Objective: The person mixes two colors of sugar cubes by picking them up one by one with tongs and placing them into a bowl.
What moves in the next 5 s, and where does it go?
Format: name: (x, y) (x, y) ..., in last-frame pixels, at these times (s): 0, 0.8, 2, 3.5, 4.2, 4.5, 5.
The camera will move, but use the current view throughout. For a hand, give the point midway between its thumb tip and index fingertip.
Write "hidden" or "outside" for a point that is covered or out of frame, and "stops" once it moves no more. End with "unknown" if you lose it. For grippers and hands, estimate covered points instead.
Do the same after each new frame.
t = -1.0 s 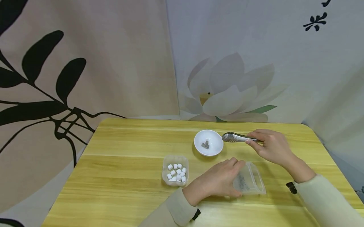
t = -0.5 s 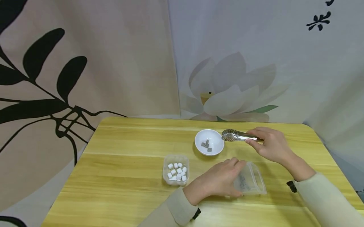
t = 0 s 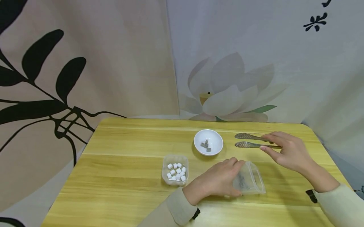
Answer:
metal tongs: (257, 141) (283, 164) (262, 173) (261, 172) (280, 168) (284, 161) (258, 139)
brown sugar cube: hidden hidden hidden hidden (256, 170) (259, 161) (235, 139)
right hand: (256, 143) (282, 166) (264, 173) (262, 173) (282, 171) (287, 163) (261, 143)

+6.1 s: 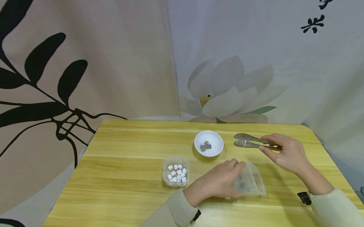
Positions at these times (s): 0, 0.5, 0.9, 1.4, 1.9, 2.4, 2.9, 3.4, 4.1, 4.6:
metal tongs: (255, 142) (271, 150) (284, 162) (282, 171) (265, 173) (258, 174) (257, 174) (262, 172) (282, 168) (275, 153)
brown sugar cube: hidden hidden hidden hidden hidden hidden hidden hidden (259, 166) (252, 150)
right hand: (257, 143) (272, 153) (283, 164) (280, 172) (270, 174) (261, 175) (259, 174) (267, 173) (285, 171) (276, 156)

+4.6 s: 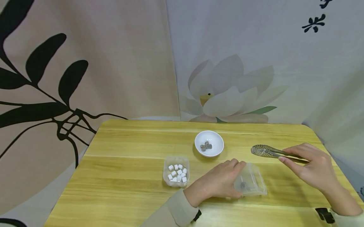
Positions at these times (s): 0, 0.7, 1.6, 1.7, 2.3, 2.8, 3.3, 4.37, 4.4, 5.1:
metal tongs: (276, 153) (239, 141) (245, 144) (248, 144) (274, 155) (284, 167) (274, 177) (263, 176) stops
brown sugar cube: (253, 150) (220, 140) (211, 148) stops
right hand: (277, 157) (241, 142) (246, 145) (250, 146) (274, 156) (282, 169) (273, 177) (262, 177) stops

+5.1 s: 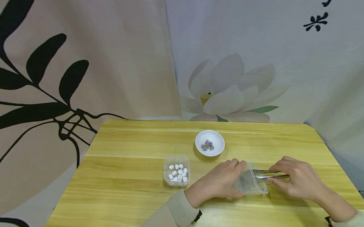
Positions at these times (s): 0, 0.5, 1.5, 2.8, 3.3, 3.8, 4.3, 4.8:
metal tongs: (263, 175) (262, 173) (274, 169) (238, 140) (247, 141) (272, 150) (279, 168) (264, 173)
brown sugar cube: hidden hidden (252, 168) (219, 140) (209, 151) stops
right hand: (264, 177) (262, 174) (275, 173) (240, 142) (247, 142) (270, 152) (277, 171) (268, 173)

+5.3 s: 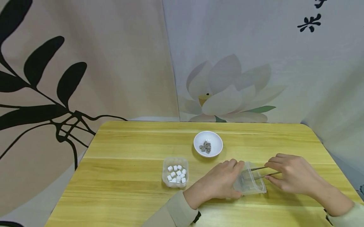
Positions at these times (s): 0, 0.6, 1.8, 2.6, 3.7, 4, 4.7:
metal tongs: (258, 173) (258, 172) (280, 154) (243, 135) (253, 142) (265, 147) (279, 162)
brown sugar cube: hidden hidden (253, 152) (221, 134) (211, 146) stops
right hand: (262, 173) (263, 172) (283, 158) (244, 137) (253, 143) (265, 150) (280, 164)

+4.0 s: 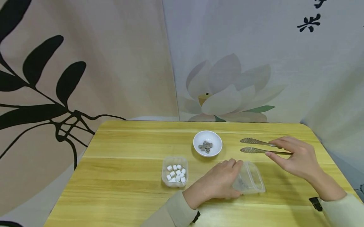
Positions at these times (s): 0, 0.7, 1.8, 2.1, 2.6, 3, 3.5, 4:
metal tongs: (264, 147) (278, 162) (257, 174) (256, 173) (262, 170) (274, 166) (273, 156) (248, 140)
brown sugar cube: hidden hidden hidden hidden hidden (252, 166) (249, 155) (228, 140)
right hand: (264, 149) (279, 164) (259, 173) (258, 174) (266, 172) (277, 169) (276, 158) (251, 143)

